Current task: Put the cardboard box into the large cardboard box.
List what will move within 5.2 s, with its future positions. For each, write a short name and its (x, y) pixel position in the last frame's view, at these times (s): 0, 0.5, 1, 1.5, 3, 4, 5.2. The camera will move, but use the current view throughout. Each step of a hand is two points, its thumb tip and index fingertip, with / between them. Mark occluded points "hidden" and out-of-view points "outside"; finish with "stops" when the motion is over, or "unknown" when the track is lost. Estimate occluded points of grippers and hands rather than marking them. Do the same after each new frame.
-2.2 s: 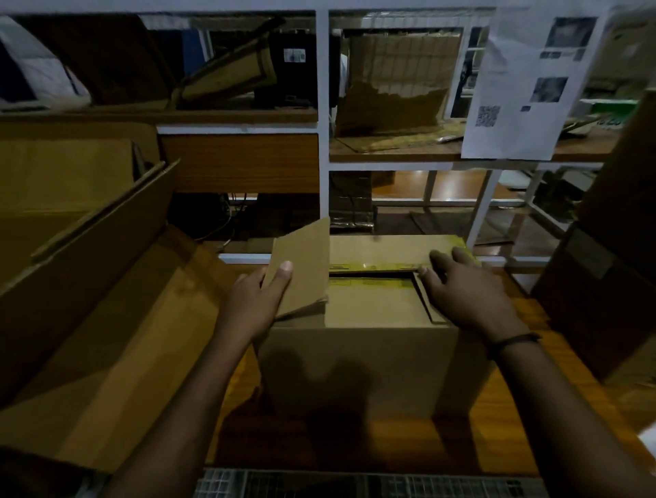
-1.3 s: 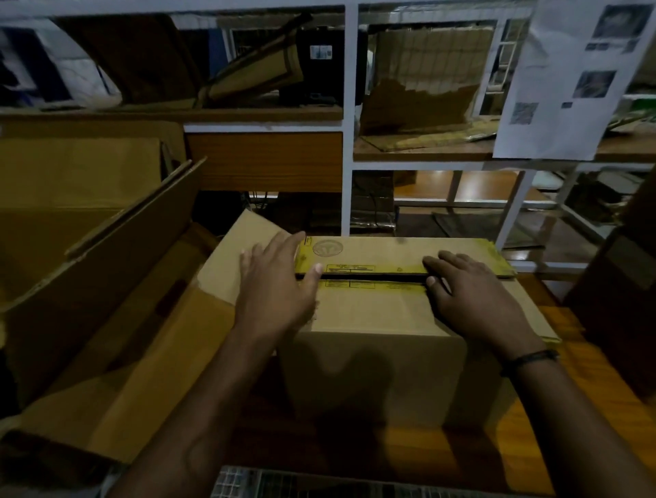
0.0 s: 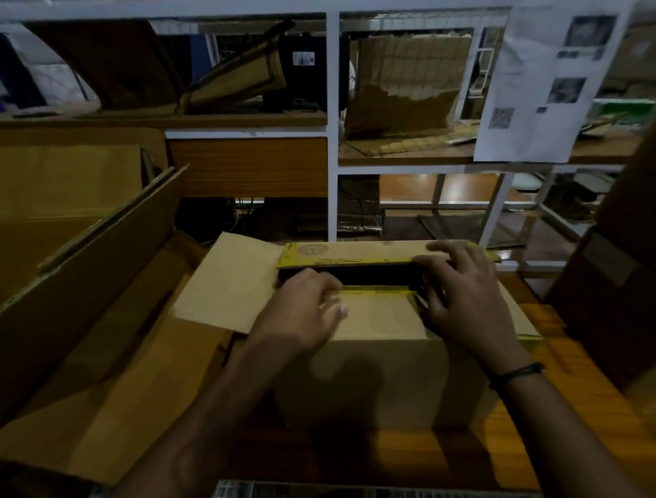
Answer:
cardboard box with yellow tape and hazard labels: (384, 331) (388, 325) (390, 331) (389, 329) (377, 323) (385, 314) (374, 290)
left hand: (343, 299)/(341, 272) (351, 242)/(349, 205) (340, 248)/(342, 239) (341, 247)/(343, 243) (376, 277)/(365, 286) (377, 275)/(370, 284) (370, 313)/(350, 283)
right hand: (424, 288)/(418, 264) (422, 289)/(418, 273) (423, 280)/(419, 272) (422, 281)/(419, 276) (502, 290)/(498, 286) (388, 283)/(392, 297) (376, 309)/(379, 299)

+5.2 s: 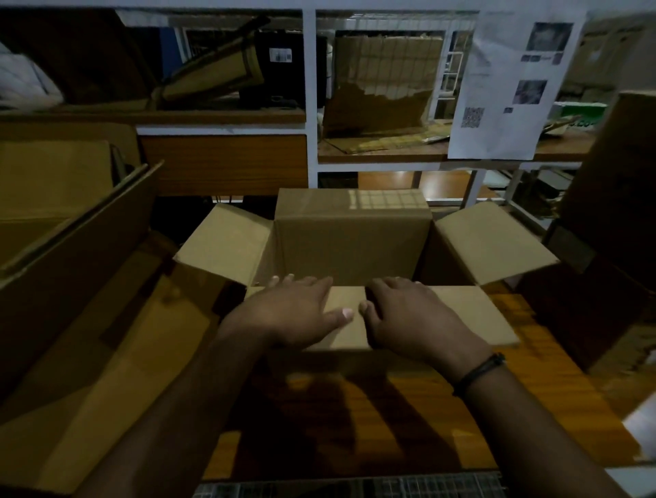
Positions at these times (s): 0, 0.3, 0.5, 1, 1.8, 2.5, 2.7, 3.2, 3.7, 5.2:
cardboard box with yellow tape and hazard labels: (357, 282) (355, 278) (355, 278) (356, 280) (365, 282) (360, 293) (368, 292) (371, 307) (367, 306) (385, 294)
left hand: (354, 305)/(333, 277) (357, 313)/(328, 297) (355, 308)/(323, 299) (354, 308)/(324, 298) (351, 309)/(320, 301) (316, 255)/(316, 262) (379, 311)/(374, 308) (366, 375)/(361, 350) (351, 366)/(345, 354) (316, 312)/(316, 292)
right hand: (359, 300)/(362, 292) (350, 307)/(355, 289) (351, 304)/(356, 288) (382, 300)/(387, 292) (396, 298)/(408, 305) (438, 331)/(434, 311) (432, 336)/(425, 313) (371, 364)/(390, 351) (387, 360)/(385, 348) (381, 328)/(383, 295)

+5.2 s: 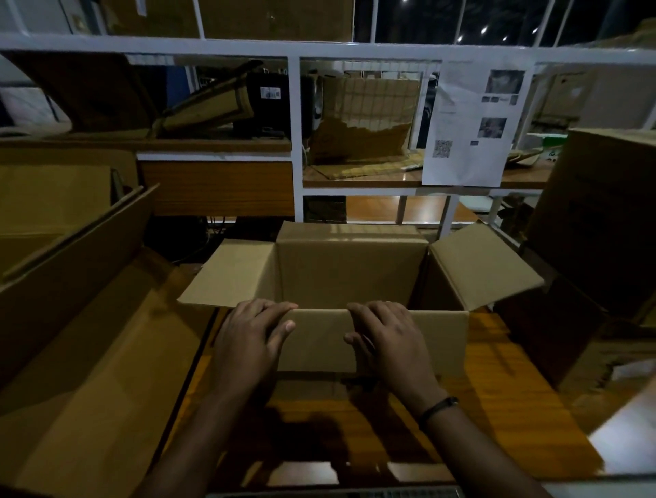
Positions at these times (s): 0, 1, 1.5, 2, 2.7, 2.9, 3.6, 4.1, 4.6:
cardboard box with yellow tape and hazard labels: (354, 306) (353, 303) (351, 306) (357, 308) (360, 310) (356, 306) (349, 239) (336, 71) (92, 1)
left hand: (290, 323)/(291, 304) (295, 319)/(299, 305) (218, 310)/(230, 298) (274, 335)/(263, 319) (309, 369)/(279, 321) (311, 377)/(285, 319) (294, 327)/(283, 249) (254, 195)/(227, 72) outside
right hand: (349, 338)/(352, 307) (406, 320)/(441, 280) (507, 323)/(511, 307) (447, 283)/(483, 277) (405, 362)/(432, 315) (400, 359)/(424, 308) (392, 311)/(414, 236) (377, 185)/(416, 91) (188, 157)/(235, 28)

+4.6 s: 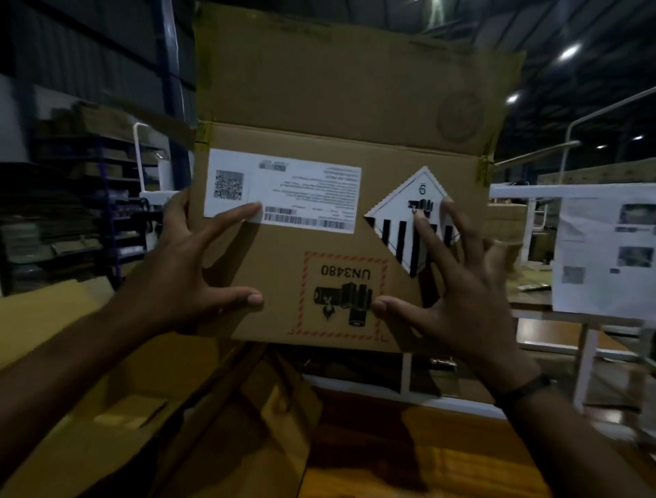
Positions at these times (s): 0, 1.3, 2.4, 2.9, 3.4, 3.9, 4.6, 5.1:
cardboard box with yellow tape and hazard labels: (343, 211) (31, 259) outside outside outside outside (16, 357) (61, 358)
left hand: (256, 304)/(253, 205) (9, 338)/outside outside/(4, 322) (1, 393)/(42, 370) (27, 392)/(72, 374) (45, 376)/(52, 390) (81, 333)/(84, 321) (158, 333)/(165, 303)
right hand: (379, 302)/(420, 215) (97, 336)/(126, 248) (89, 380)/(117, 313) (2, 411)/(40, 388) (24, 404)/(84, 369) (132, 358)/(194, 354) (133, 360)/(188, 352) (150, 331)/(182, 315)

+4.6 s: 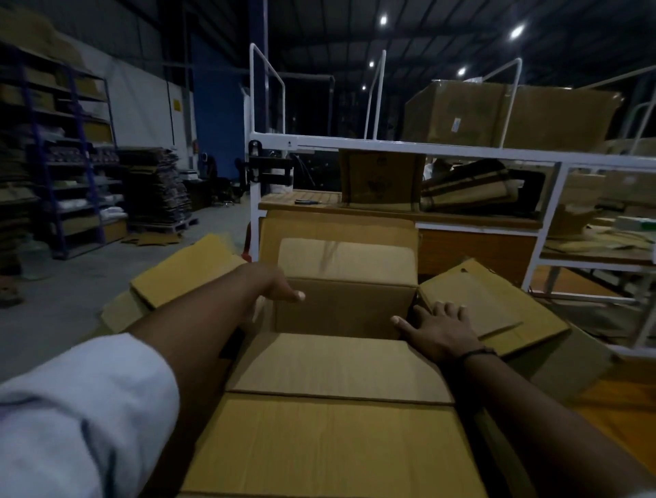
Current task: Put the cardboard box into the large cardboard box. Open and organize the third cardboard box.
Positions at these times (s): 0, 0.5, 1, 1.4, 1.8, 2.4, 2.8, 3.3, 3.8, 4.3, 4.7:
cardboard box with yellow tape and hazard labels: (343, 318) (347, 328) (345, 334) (343, 333) (341, 333) (337, 334) (347, 327) (419, 289) stops
left hand: (303, 294)/(272, 282) (344, 292)/(336, 261) (342, 297)/(333, 261) (331, 299)/(316, 257) (332, 297)/(308, 256) (331, 300)/(306, 261) (336, 298)/(315, 262) (447, 262)/(441, 220) (599, 281)/(585, 251) outside outside
right hand: (392, 317)/(414, 308) (370, 289)/(380, 273) (344, 291)/(362, 260) (352, 293)/(366, 258) (362, 285)/(380, 260) (370, 296)/(387, 264) (389, 302)/(398, 282) (504, 283)/(515, 265) (655, 325)/outside outside outside

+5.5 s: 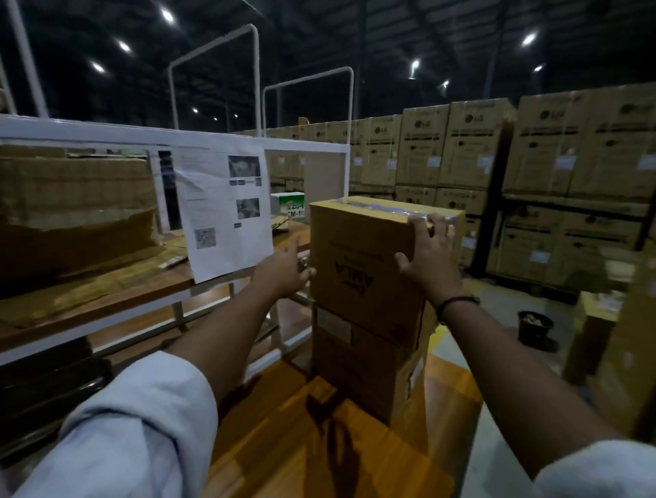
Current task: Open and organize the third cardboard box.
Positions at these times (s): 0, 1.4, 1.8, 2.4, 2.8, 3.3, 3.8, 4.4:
Dabur Amla cardboard box: (381, 265) outside outside outside outside outside outside outside
left hand: (314, 270)/(300, 232) outside outside outside outside outside outside outside
right hand: (398, 256)/(410, 221) (251, 465)/(281, 368) outside outside/(185, 493) outside/(187, 437) (163, 464)/(183, 409) (122, 496)/(112, 476) (121, 494)/(112, 474)

